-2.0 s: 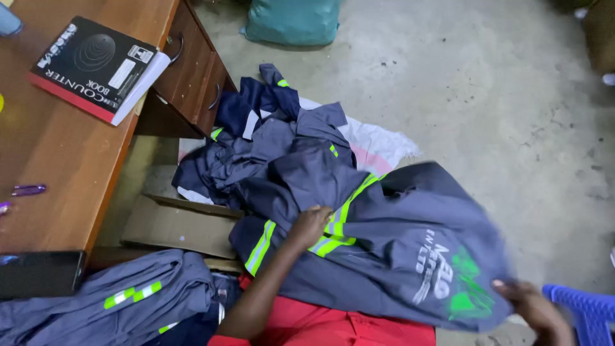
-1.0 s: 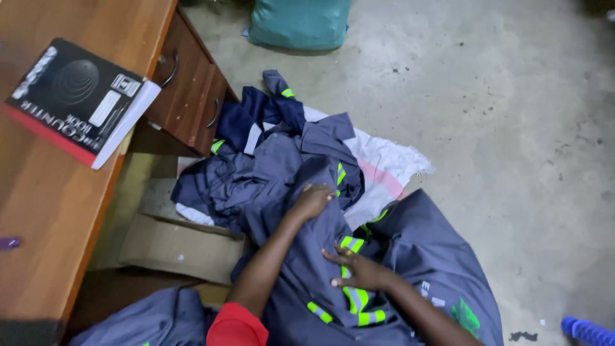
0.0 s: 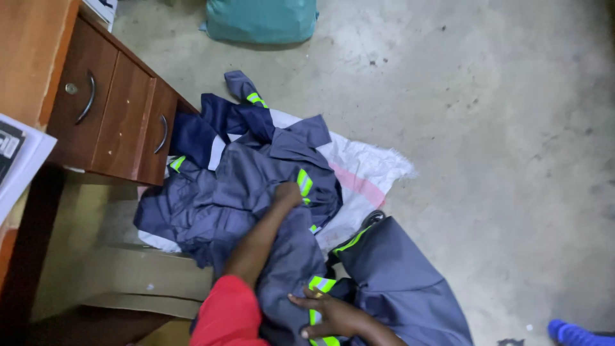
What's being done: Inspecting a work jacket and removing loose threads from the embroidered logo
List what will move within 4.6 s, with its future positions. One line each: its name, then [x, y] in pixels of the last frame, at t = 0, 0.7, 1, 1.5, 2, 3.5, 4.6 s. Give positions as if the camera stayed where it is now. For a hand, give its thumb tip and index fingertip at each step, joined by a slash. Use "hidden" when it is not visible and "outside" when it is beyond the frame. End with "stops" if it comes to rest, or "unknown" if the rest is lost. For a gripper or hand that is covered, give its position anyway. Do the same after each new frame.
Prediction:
grey work jacket with reflective stripes and logo: [384, 293] [287, 342] stops
grey work jacket with reflective stripes and logo: [279, 207] [294, 230] [331, 218] [433, 207] [438, 248] [361, 275] [357, 275]
left hand: [298, 196]/[292, 193] [321, 306]/[326, 302] [296, 265]/[296, 255] [379, 256]/[352, 221] [302, 209]/[293, 193] outside [378, 332]/[377, 304]
right hand: [305, 336]/[293, 297] [355, 210]/[348, 210] [391, 186]/[386, 168] [482, 186]/[485, 166] [614, 271]/[609, 242] [401, 303]/[422, 325] [396, 293]/[396, 284]

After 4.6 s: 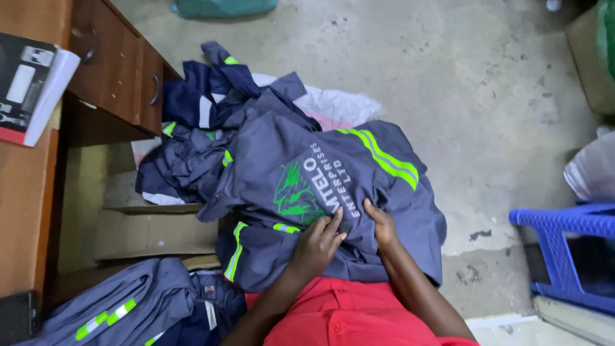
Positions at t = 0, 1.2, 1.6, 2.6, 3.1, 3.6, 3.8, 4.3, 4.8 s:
left hand: [345, 235]/[343, 212] [347, 218]/[345, 205] [342, 216]/[340, 205] [341, 212]/[339, 200] [338, 214]/[335, 198] [337, 213]/[337, 202] [336, 212]/[335, 199] [339, 216]/[337, 201] [346, 227]/[347, 214]
right hand: [368, 206]/[370, 200] [368, 208]/[365, 204] [371, 211]/[363, 209] [371, 213]/[358, 210] [372, 218]/[360, 206] [373, 219]/[360, 207] [372, 220]/[359, 208] [376, 210]/[360, 201] [357, 191]/[351, 194]

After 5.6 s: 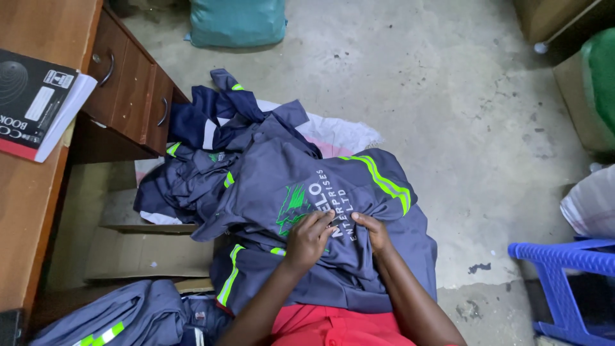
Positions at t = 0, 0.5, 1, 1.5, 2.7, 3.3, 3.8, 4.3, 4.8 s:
small dark thread snips: [332, 222] [329, 220] [322, 216] [325, 216] [343, 210] [340, 207] [340, 204] [335, 205] [330, 206]
left hand: [336, 226]/[335, 215] [333, 224]/[331, 212] [327, 222]/[325, 208] [328, 221]/[329, 210] [347, 219]/[344, 203] [343, 216]/[341, 201] [342, 212]/[341, 198] [339, 211]/[338, 197] [335, 212]/[332, 197]
right hand: [360, 216]/[353, 217] [360, 221]/[354, 222] [361, 224]/[359, 228] [359, 224]/[355, 227] [367, 216]/[360, 212] stops

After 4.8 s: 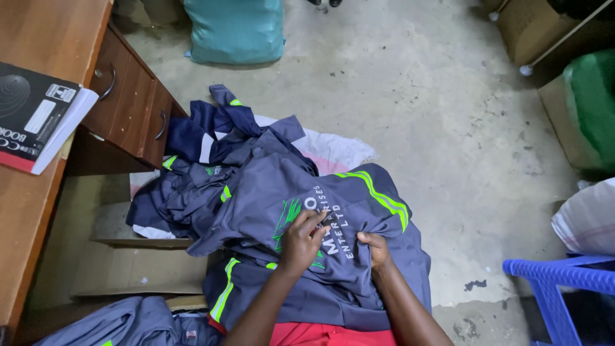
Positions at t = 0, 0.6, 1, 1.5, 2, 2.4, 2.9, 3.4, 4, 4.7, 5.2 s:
grey work jacket with reflective stripes and logo: [311, 217] [311, 220] [311, 220] [310, 220] [309, 220] [309, 222] [300, 229] [306, 239] stops
small dark thread snips: [324, 222] [324, 222] [322, 224] [321, 223] [319, 223] [319, 221] [312, 237] [324, 259] [328, 252] [324, 249] [320, 247]
left hand: [329, 229]/[326, 213] [330, 229]/[327, 215] [328, 229]/[325, 214] [327, 229]/[323, 213] [323, 229]/[321, 214] [322, 225]/[323, 215] [316, 248]/[317, 231] [327, 266]/[326, 250] [330, 259]/[330, 244] [328, 253]/[328, 242] [327, 252]/[323, 238]
right hand: [364, 240]/[351, 231] [360, 241]/[347, 228] [359, 241]/[345, 228] [360, 242]/[345, 233] [358, 247]/[343, 236] [363, 249]/[352, 240] [369, 239]/[351, 238] [359, 257]/[342, 252] [362, 249]/[345, 247] [365, 253]/[349, 247] [370, 256]/[353, 249]

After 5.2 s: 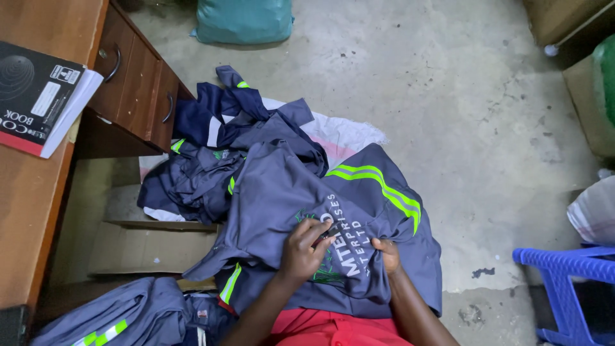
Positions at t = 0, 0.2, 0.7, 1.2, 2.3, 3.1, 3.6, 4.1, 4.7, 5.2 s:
grey work jacket with reflective stripes and logo: [317, 223] [317, 222] [316, 223] [319, 222] [313, 222] [313, 218] [313, 222] [310, 228] [310, 233] [307, 228]
small dark thread snips: [329, 233] [329, 232] [331, 231] [327, 231] [324, 225] [317, 229] [336, 253] [322, 235] [334, 268] [308, 228]
left hand: [336, 238]/[332, 224] [337, 236]/[334, 222] [338, 237]/[337, 222] [336, 234]/[332, 220] [329, 234]/[329, 217] [323, 238]/[322, 222] [338, 260]/[342, 245] [328, 244]/[325, 226] [340, 276]/[342, 261] [312, 236]/[312, 218]
right hand: [378, 241]/[361, 234] [376, 242]/[355, 234] [376, 238]/[354, 232] [378, 244]/[356, 233] [377, 250]/[362, 247] [370, 237]/[363, 240] [331, 203]/[352, 210] [341, 198]/[340, 209] [344, 219]/[349, 223] [334, 218]/[335, 220]

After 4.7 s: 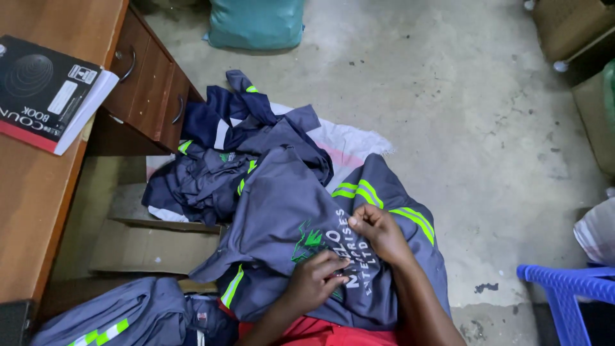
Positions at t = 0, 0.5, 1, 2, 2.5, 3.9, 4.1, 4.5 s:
small dark thread snips: [340, 272] [315, 230] [321, 224] [331, 229] [327, 217] [328, 217] [335, 217] [326, 219]
left hand: [345, 280]/[348, 264] [319, 239]/[319, 220] [325, 228]/[329, 212] [328, 234]/[332, 222] [329, 223]/[332, 208] [333, 222]/[335, 207] [336, 222]/[340, 207] [326, 228]/[326, 211]
right hand: [352, 222]/[356, 227] [341, 221]/[343, 223] [347, 217]/[346, 218] [350, 215]/[347, 217] [351, 213]/[347, 218] [351, 221]/[352, 226] stops

